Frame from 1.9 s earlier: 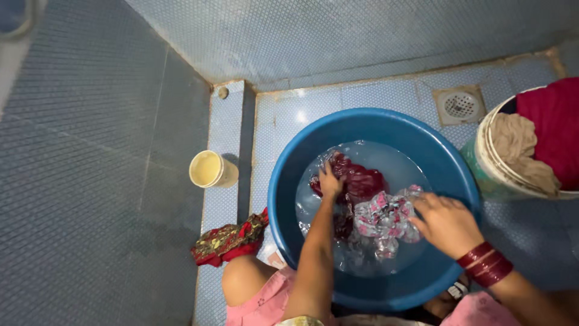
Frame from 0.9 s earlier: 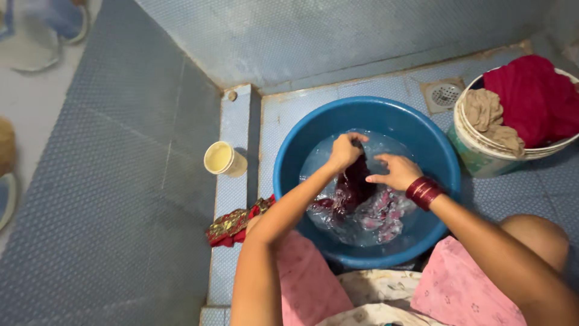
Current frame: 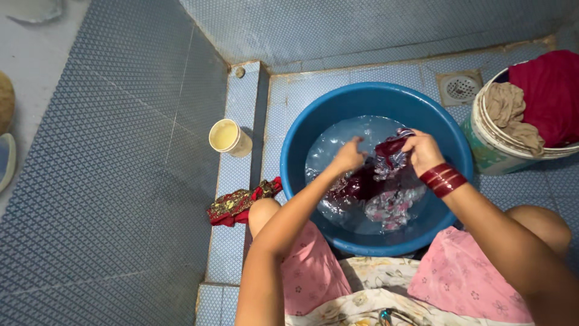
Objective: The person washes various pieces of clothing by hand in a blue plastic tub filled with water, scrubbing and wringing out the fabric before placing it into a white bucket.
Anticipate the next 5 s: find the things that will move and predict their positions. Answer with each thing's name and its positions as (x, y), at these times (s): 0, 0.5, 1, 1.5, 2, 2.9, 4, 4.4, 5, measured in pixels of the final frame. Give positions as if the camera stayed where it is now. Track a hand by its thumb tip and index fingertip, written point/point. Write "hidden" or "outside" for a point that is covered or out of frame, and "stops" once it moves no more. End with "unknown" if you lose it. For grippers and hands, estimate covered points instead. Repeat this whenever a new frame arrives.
maroon garment with embroidered trim: (376, 174) (378, 178) (376, 151) (357, 145) (372, 143) (387, 155) (364, 154) (374, 136) (359, 156)
left hand: (372, 152)/(366, 135) (384, 154)/(384, 159) (360, 113)/(363, 118) (351, 94)/(357, 96) (354, 89)/(356, 92) (374, 131)/(374, 134) (327, 103)/(329, 107) (319, 82)/(320, 89) (337, 115)/(330, 112)
right hand: (407, 145)/(400, 133) (412, 136)/(396, 135) (407, 133)/(416, 125) (391, 142)/(397, 144) (394, 130)/(393, 134) (406, 133)/(400, 121) (391, 144)/(388, 140) (413, 96)/(404, 97) (384, 112)/(382, 105)

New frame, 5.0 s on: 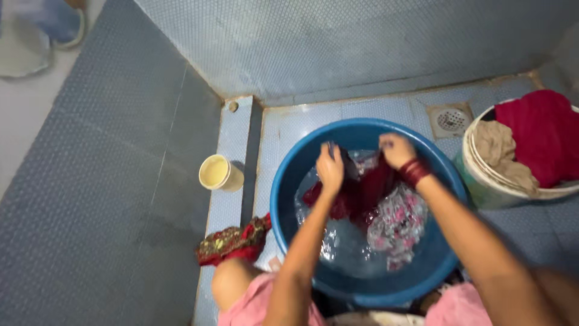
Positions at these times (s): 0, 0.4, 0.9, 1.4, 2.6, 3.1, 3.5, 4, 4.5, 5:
maroon garment with embroidered trim: (360, 188) (360, 191) (361, 191) (361, 187) (363, 182) (360, 188) (367, 201) (360, 229) (344, 225) (341, 199)
left hand: (336, 147)/(329, 144) (356, 198)/(342, 183) (348, 189)/(344, 180) (329, 167)/(326, 171) (368, 204)/(365, 187) (369, 214)/(362, 203) (364, 228)/(362, 227) (351, 204)/(350, 200) (332, 197)/(335, 195) (304, 182)/(307, 179)
right hand: (384, 143)/(381, 136) (382, 195)/(374, 185) (376, 188)/(375, 184) (397, 156)/(393, 159) (369, 210)/(369, 187) (372, 219)/(373, 216) (368, 223)/(369, 223) (351, 198)/(350, 181) (356, 235)/(373, 192) (356, 202)/(364, 194)

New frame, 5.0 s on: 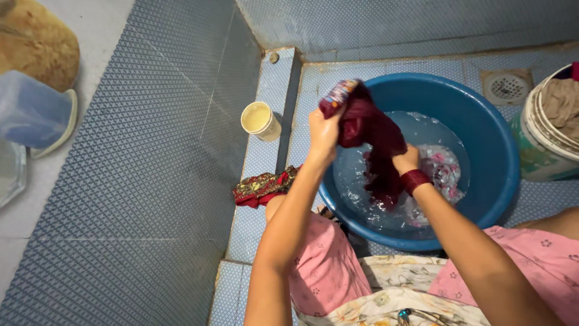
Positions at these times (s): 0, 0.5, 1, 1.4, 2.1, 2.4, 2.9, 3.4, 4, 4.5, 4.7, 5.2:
maroon garment with embroidered trim: (375, 136) (379, 134) (372, 156) (373, 151) (376, 155) (393, 148) (404, 149) (399, 143) (409, 167) (399, 151) (396, 141) (390, 148)
left hand: (345, 106)/(349, 104) (359, 159)/(357, 130) (358, 171)/(358, 139) (359, 171)/(362, 137) (367, 172)/(368, 133) (400, 150)/(384, 93) (403, 123)/(394, 78) (395, 104)/(379, 78) (390, 150)/(411, 139) (375, 162)/(373, 151) (382, 156)/(373, 145) (394, 151)/(390, 147)
right hand: (387, 147)/(396, 140) (382, 138)/(386, 115) (378, 173)/(380, 170) (389, 153)/(390, 142) (386, 151)/(389, 142) (391, 138)/(390, 123) (414, 94)/(383, 106) (391, 138)/(384, 130) (392, 178)/(387, 175) (385, 166)/(384, 148) (389, 150)/(384, 141) (392, 133)/(387, 123)

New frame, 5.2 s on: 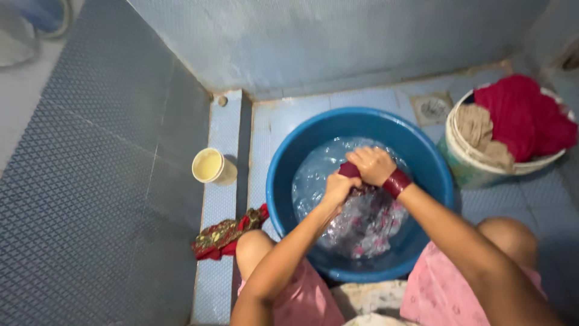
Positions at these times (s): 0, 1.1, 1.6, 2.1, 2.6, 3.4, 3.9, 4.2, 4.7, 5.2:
maroon garment with embroidered trim: (357, 175) (374, 144) (368, 137) (336, 130) (358, 131) (350, 145) (359, 147) (350, 150) (362, 141) (496, 87)
left hand: (362, 178)/(357, 173) (380, 165)/(376, 154) (377, 156)/(376, 153) (356, 130)/(351, 127) (381, 148)/(366, 136) (349, 154)/(336, 120) (350, 151)/(336, 105) (333, 143)/(314, 104) (344, 139)/(345, 141) (363, 156)/(362, 154)
right hand: (356, 161)/(351, 152) (360, 147)/(362, 137) (356, 125)/(356, 124) (378, 136)/(353, 145) (376, 141)/(359, 142) (371, 125)/(384, 107) (365, 149)/(360, 124) (364, 152)/(350, 134) (363, 145)/(371, 114) (476, 110)/(513, 73)

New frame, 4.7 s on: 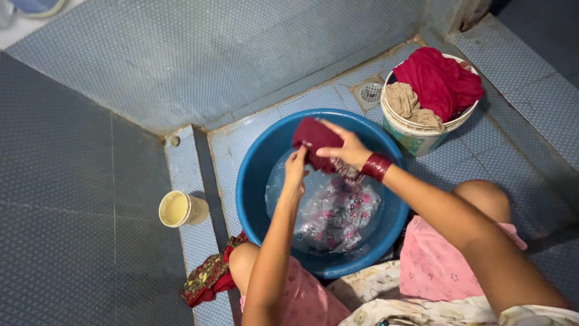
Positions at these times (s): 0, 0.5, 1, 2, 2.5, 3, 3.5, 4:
maroon garment with embroidered trim: (320, 147) (426, 71) (429, 96) (440, 83) stops
grey cloth with pink flowers: (339, 216) (339, 216) (339, 216) (346, 192) (336, 184) (330, 193) (334, 200) (325, 209)
left hand: (305, 148)/(307, 149) (328, 160)/(327, 158) (339, 189)/(336, 176) (373, 228)/(361, 202) (372, 180)/(356, 167) (363, 207)/(362, 206) (310, 156)/(318, 152) (329, 164)/(312, 141)
right hand: (320, 152)/(321, 121) (415, 95)/(436, 56) (391, 123)/(394, 103) (373, 153)/(366, 135) (374, 148)/(367, 129) (372, 147)/(365, 129) (345, 175)/(338, 154) (339, 155)/(329, 153)

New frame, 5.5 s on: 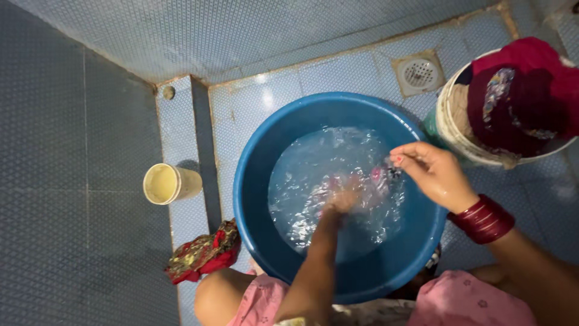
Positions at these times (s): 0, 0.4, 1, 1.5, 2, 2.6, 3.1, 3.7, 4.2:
grey cloth with pink flowers: (355, 188) (342, 182) (344, 165) (346, 204) (336, 194) (345, 207) (356, 243) (332, 207) (330, 192)
left hand: (353, 197)/(353, 184) (332, 145)/(320, 138) (317, 162)/(308, 141) (327, 208)/(320, 164) (338, 204)/(324, 167) (325, 193)/(317, 155) (327, 225)/(354, 225) (332, 225)/(319, 209) (333, 201)/(325, 190)
right hand: (399, 161)/(393, 154) (369, 187)/(369, 166) (341, 184)/(351, 166) (338, 201)/(344, 181) (338, 205)/(330, 171) (334, 211)/(325, 188) (341, 252)/(333, 239) (334, 212)/(331, 202) (335, 188)/(337, 180)

